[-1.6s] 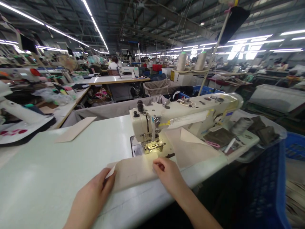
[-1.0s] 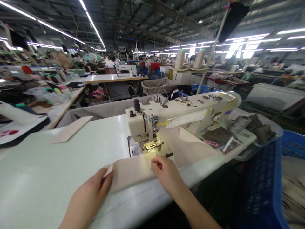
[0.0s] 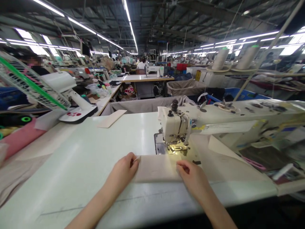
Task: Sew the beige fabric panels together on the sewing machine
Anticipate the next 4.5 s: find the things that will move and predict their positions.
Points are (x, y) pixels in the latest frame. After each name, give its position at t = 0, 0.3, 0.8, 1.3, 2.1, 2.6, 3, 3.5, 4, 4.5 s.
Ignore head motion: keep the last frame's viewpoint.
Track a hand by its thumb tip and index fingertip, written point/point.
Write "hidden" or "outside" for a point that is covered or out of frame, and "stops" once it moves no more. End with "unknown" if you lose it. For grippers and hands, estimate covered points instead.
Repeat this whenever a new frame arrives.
beige fabric panel: (157, 168) (160, 168) (161, 157) (160, 149) (160, 144) (159, 135) (158, 133) (146, 160) (146, 156) (145, 146)
left hand: (137, 160)/(135, 167) (139, 164)/(147, 162) (163, 146)/(164, 139) (164, 142)/(167, 137) (168, 165)/(171, 162) (165, 156)/(171, 153) (163, 152)/(168, 148) (169, 179)/(172, 171) (169, 172)/(172, 167) (167, 154)/(169, 153)
right hand: (178, 166)/(175, 165) (179, 167)/(175, 168) (170, 174)/(169, 167) (168, 168)/(168, 162) (169, 167)/(167, 161) (167, 160)/(168, 152) (169, 165)/(169, 157) (174, 171)/(171, 167) (173, 166)/(170, 162) (169, 158)/(169, 153)

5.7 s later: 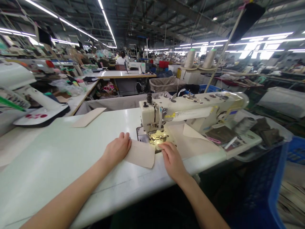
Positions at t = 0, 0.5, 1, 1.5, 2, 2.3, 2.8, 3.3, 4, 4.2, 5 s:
beige fabric panel: (136, 153) (137, 157) (137, 159) (129, 156) (128, 152) (128, 151) (129, 150) (129, 139) (127, 134) (128, 134) (153, 174)
left hand: (130, 139)/(128, 139) (127, 147)/(124, 148) (126, 148)/(122, 150) (151, 154)/(153, 150) (149, 148)/(151, 145) (149, 149)/(151, 146) (149, 158)/(153, 154) (148, 148)/(150, 147) (146, 143)/(150, 139) (145, 142)/(149, 139) (148, 150)/(151, 148)
right hand: (165, 150)/(156, 145) (157, 154)/(156, 147) (156, 160)/(154, 147) (153, 158)/(152, 160) (152, 152)/(150, 153) (153, 152)/(149, 153) (155, 155)/(151, 155) (152, 148)/(149, 148) (154, 152)/(150, 148) (153, 151)/(150, 149) (150, 159)/(150, 154)

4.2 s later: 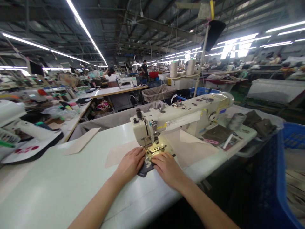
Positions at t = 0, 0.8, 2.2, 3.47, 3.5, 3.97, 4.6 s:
beige fabric panel: (125, 153) (156, 191) (148, 173) (125, 140) stops
beige fabric panel: (190, 146) (190, 146) (190, 146) (179, 160) (173, 164) (150, 180) (139, 175)
left hand: (144, 158)/(148, 153) (148, 166)/(151, 163) (144, 154)/(148, 150) (157, 173)/(164, 167) (161, 179)/(170, 170) (125, 201)/(140, 190) (120, 182)/(113, 193)
right hand: (154, 166)/(150, 163) (151, 175)/(150, 169) (149, 169)/(149, 164) (169, 170)/(170, 177) (165, 174)/(166, 180) (173, 182)/(174, 158) (159, 166)/(159, 156)

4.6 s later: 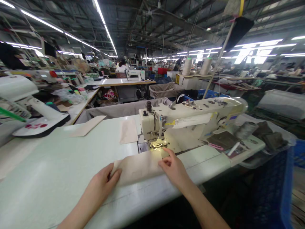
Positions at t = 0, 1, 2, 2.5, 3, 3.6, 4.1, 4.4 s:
beige fabric panel: (141, 167) (136, 170) (137, 173) (138, 173) (141, 168) (143, 152) stops
left hand: (122, 170)/(114, 180) (121, 172)/(111, 183) (115, 171)/(111, 179) (114, 170)/(112, 179) (121, 171)/(127, 169) (148, 144)/(150, 137) (148, 143)/(150, 138) (146, 141)/(147, 138)
right hand: (160, 161)/(161, 152) (157, 165)/(153, 164) (157, 163)/(155, 167) (157, 162)/(155, 167) (157, 165)/(155, 164) (150, 169)/(150, 163) (151, 167)/(151, 162) (150, 164)/(151, 161)

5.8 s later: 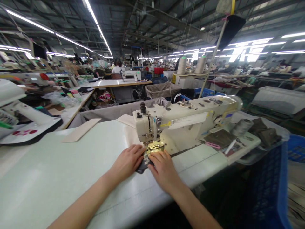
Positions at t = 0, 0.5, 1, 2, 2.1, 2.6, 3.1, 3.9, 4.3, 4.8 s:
beige fabric panel: (135, 138) (125, 169) (125, 160) (121, 153) (120, 152) (137, 167) (125, 169) (124, 164) (124, 164) (123, 149)
left hand: (143, 157)/(147, 151) (149, 176)/(155, 173) (148, 167)/(151, 165) (140, 152)/(148, 152) (138, 150)/(146, 152) (123, 161)/(121, 163) (149, 166)/(150, 158) (147, 161)/(150, 155) (149, 174)/(153, 168) (146, 158)/(149, 156)
right hand: (149, 164)/(147, 159) (152, 173)/(149, 168) (150, 162)/(149, 160) (152, 164)/(149, 159) (155, 163)/(151, 158) (164, 167)/(153, 166) (157, 168)/(149, 170) (156, 164)/(148, 165) (157, 169)/(148, 167) (153, 157)/(145, 157)

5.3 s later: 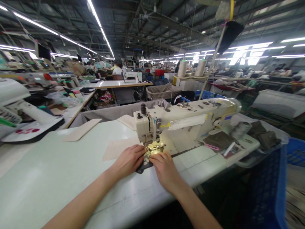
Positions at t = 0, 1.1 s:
beige fabric panel: (123, 148) (150, 184)
left hand: (144, 156)/(149, 153) (147, 173)/(150, 166)
right hand: (155, 164)/(147, 161) (155, 172)/(149, 173)

